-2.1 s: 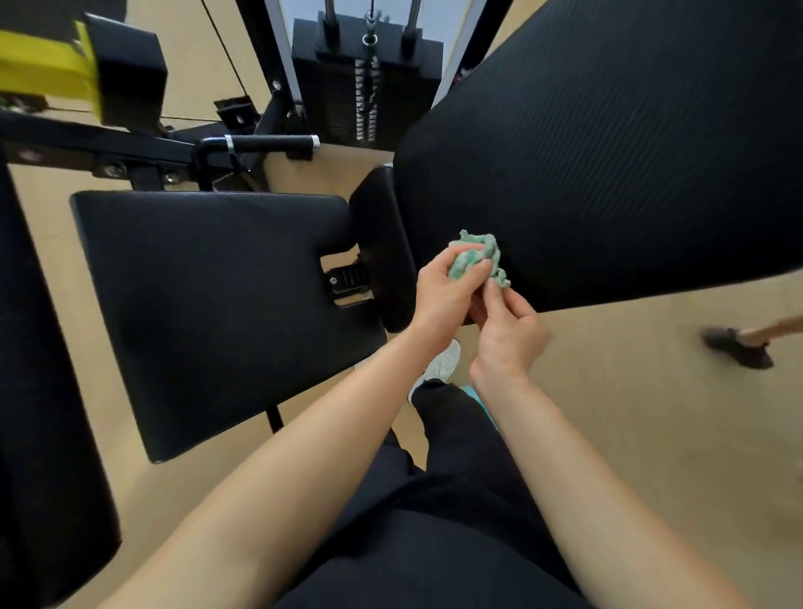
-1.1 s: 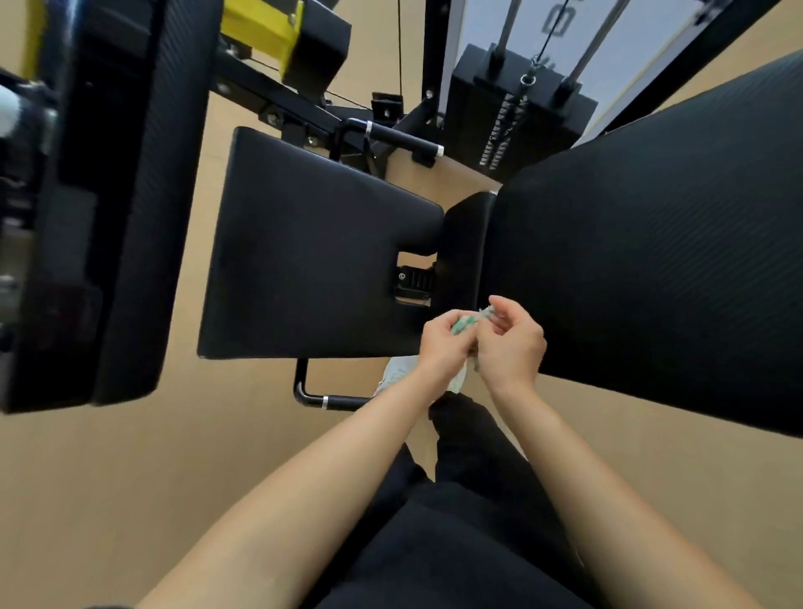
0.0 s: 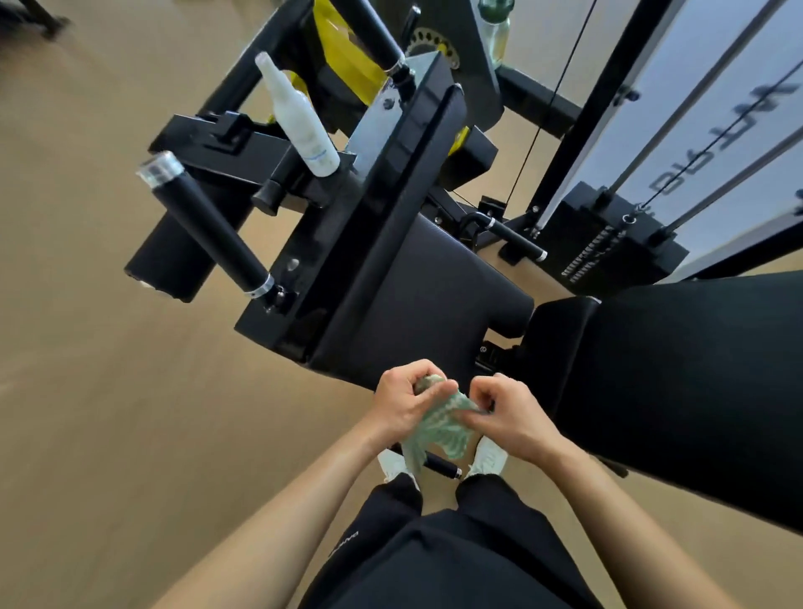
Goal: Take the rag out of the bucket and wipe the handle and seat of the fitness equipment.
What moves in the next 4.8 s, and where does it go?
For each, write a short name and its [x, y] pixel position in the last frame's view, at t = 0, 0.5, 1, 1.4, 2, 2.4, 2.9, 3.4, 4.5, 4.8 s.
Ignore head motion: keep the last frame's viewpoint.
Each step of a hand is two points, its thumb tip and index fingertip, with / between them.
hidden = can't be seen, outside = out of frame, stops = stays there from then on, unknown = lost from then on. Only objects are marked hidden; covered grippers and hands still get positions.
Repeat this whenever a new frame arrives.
green patterned rag: [439, 423] [437, 404] [419, 362] [420, 355] [463, 294] [494, 295] [446, 252] [492, 292] [456, 278] [496, 315]
left hand: [460, 382]/[446, 392] [424, 394]/[421, 399] [386, 355]/[375, 343] [419, 367]/[415, 342] [469, 298]/[463, 271] [501, 308]/[508, 286] [444, 252]/[444, 228] [492, 300]/[500, 278] [454, 286]/[451, 261] [495, 323]/[500, 300]
right hand: [454, 416]/[482, 414] [469, 409]/[468, 409] [457, 357]/[452, 340] [430, 370]/[435, 349] [475, 301]/[486, 282] [512, 308]/[527, 293] [447, 256]/[453, 235] [492, 307]/[512, 296] [457, 296]/[467, 275] [494, 329]/[513, 319]

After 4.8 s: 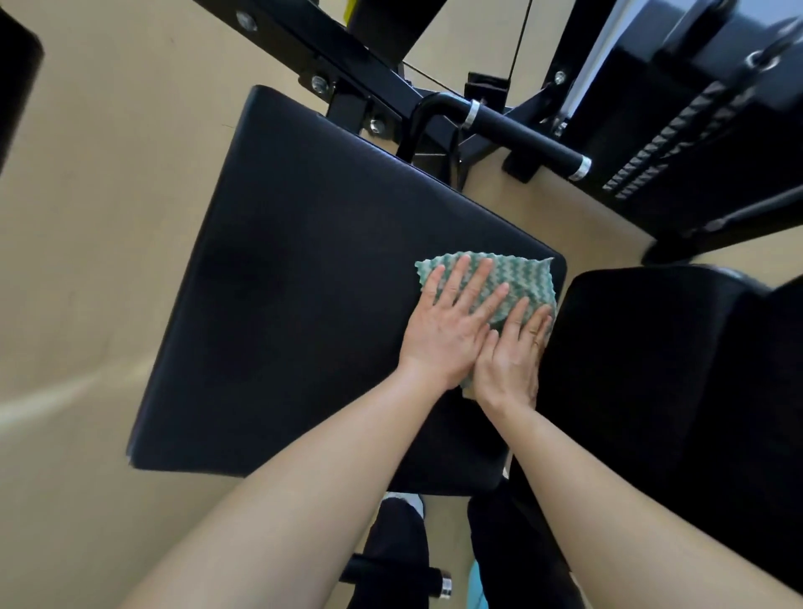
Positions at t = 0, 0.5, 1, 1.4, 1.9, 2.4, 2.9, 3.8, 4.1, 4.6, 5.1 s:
green patterned rag: [494, 301] [319, 244] [366, 304] [420, 373] [253, 326] [414, 431] [418, 438] [283, 435] [191, 424] [224, 408] [198, 346]
left hand: [493, 322]/[501, 274] [312, 270]/[282, 223] [358, 328]/[339, 277] [404, 399]/[407, 350] [217, 360]/[187, 318] [400, 459]/[403, 409] [399, 478]/[398, 425] [260, 461]/[277, 465] [145, 466]/[179, 456] [197, 464]/[135, 451] [181, 357]/[145, 350]
right hand: [494, 327]/[529, 300] [327, 275]/[322, 219] [382, 346]/[399, 297] [416, 416]/[449, 375] [234, 376]/[235, 320] [409, 475]/[442, 432] [415, 498]/[429, 443] [317, 478]/[281, 445] [233, 471]/[189, 433] [256, 458]/[233, 411] [247, 361]/[248, 300]

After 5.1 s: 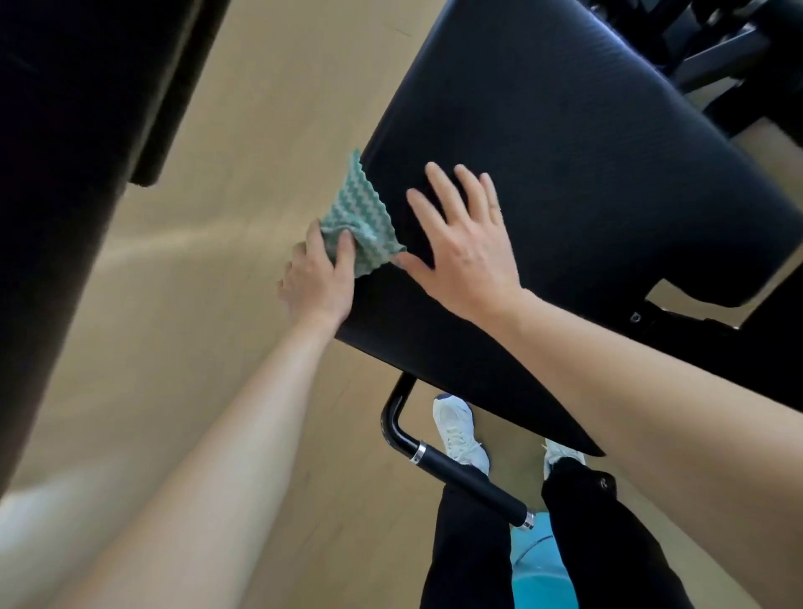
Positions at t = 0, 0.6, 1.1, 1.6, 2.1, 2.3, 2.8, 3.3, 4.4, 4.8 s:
green patterned rag: [358, 226] [424, 105] [494, 64] outside [634, 68] [642, 86] [762, 215] [660, 179] [526, 142] [567, 332]
left hand: [345, 231]/[312, 218] [439, 83]/[383, 81] [496, 104]/[461, 49] [603, 8]/[561, 2] [578, 62]/outside [546, 124]/[515, 50] [564, 124]/[524, 46] [560, 120]/[527, 46] [490, 292]/[449, 221] [424, 353]/[391, 293]
right hand: [406, 248]/[422, 186] [538, 247]/[616, 171] [553, 248]/[623, 169] [565, 253]/[651, 175] [640, 88]/[680, 33] [555, 68]/[581, 1] [720, 183]/[779, 185] [576, 212]/[611, 148] [473, 198]/[474, 139] [510, 352]/[530, 302]

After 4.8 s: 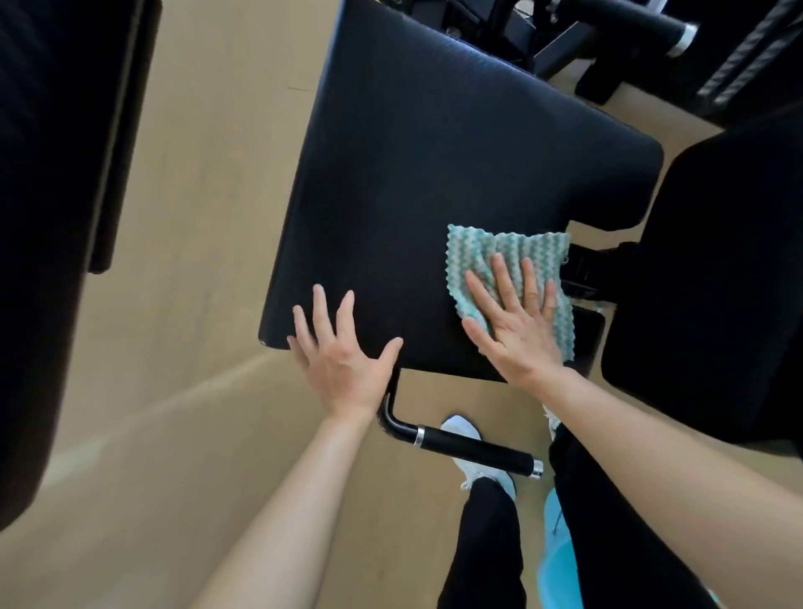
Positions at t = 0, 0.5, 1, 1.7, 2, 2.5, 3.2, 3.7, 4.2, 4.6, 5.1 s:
green patterned rag: [509, 284] [333, 271] [320, 314] [474, 359] [487, 362] [551, 341] [486, 415] outside outside [441, 245] outside
left hand: [397, 343]/[352, 297] [334, 365]/[331, 358] [281, 324]/[264, 331] [447, 373]/[458, 370] [402, 371]/[409, 355] [431, 386]/[437, 350] [402, 394]/[430, 368] outside/[524, 557] outside [82, 500]/outside outside
right hand: [468, 316]/[472, 270] [310, 334]/[276, 309] [344, 362]/[327, 320] [500, 387]/[495, 344] [435, 384]/[464, 336] [560, 334]/[604, 342] [483, 402]/[474, 403] outside/[479, 587] outside [416, 217]/[369, 167] outside

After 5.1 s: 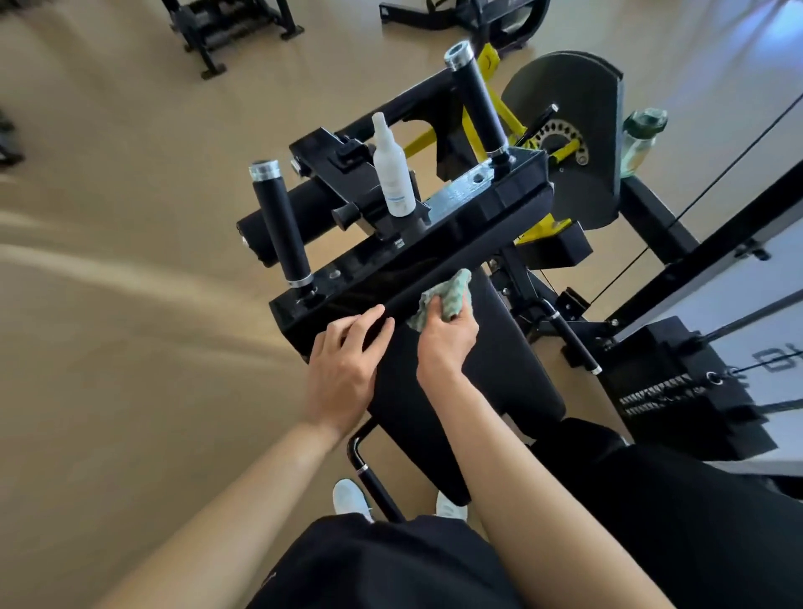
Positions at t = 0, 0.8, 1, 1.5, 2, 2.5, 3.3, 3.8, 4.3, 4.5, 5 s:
green patterned rag: [443, 298] [544, 223] [497, 262] [515, 249] [451, 285] [518, 224] [393, 325] [308, 366] [330, 374] [333, 368] [318, 377]
left hand: [366, 345]/[383, 317] [373, 323]/[405, 298] [376, 324]/[405, 299] [384, 323]/[406, 298] [384, 324]/[407, 299] [361, 331]/[381, 304] [305, 334]/[295, 307] [300, 341]/[297, 305] stops
right hand: [436, 298]/[440, 291] [548, 202]/[536, 215] [498, 239]/[487, 250] [541, 218]/[513, 237] [440, 310]/[446, 273] [514, 242]/[524, 211] [388, 320]/[407, 316] [311, 378]/[296, 360] [358, 373]/[336, 365] [364, 358]/[340, 342] [349, 341]/[344, 341]

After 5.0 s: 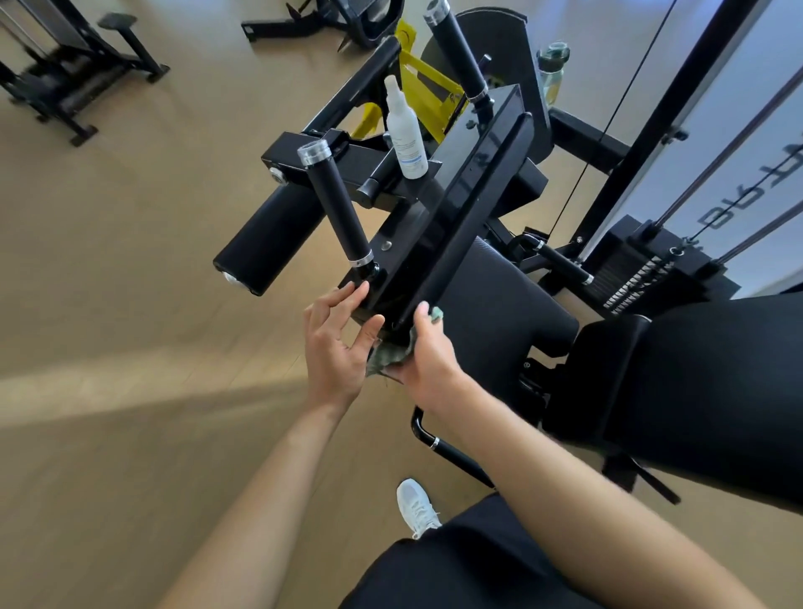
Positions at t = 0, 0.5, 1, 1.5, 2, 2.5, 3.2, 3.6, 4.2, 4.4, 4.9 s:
green patterned rag: [399, 349] [466, 247] [445, 289] [433, 311] [472, 274] [484, 253] [466, 261] [461, 265] [459, 221] [473, 203] [505, 149]
left hand: [379, 316]/[363, 286] [379, 314]/[362, 286] [379, 314]/[363, 287] [377, 310]/[360, 285] [425, 283]/[425, 262] [479, 260]/[475, 229] [434, 254]/[434, 250] [422, 249]/[421, 251] [407, 258]/[416, 229] [427, 240]/[436, 211] [449, 202]/[456, 163]
right hand: [420, 302]/[407, 310] [428, 235]/[487, 214] [412, 276]/[455, 244] [411, 293]/[454, 261] [480, 292]/[484, 261] [482, 272]/[475, 241] [440, 262]/[453, 220] [428, 271]/[474, 230] [442, 212]/[485, 188] [455, 196]/[494, 170] [495, 134]/[528, 120]

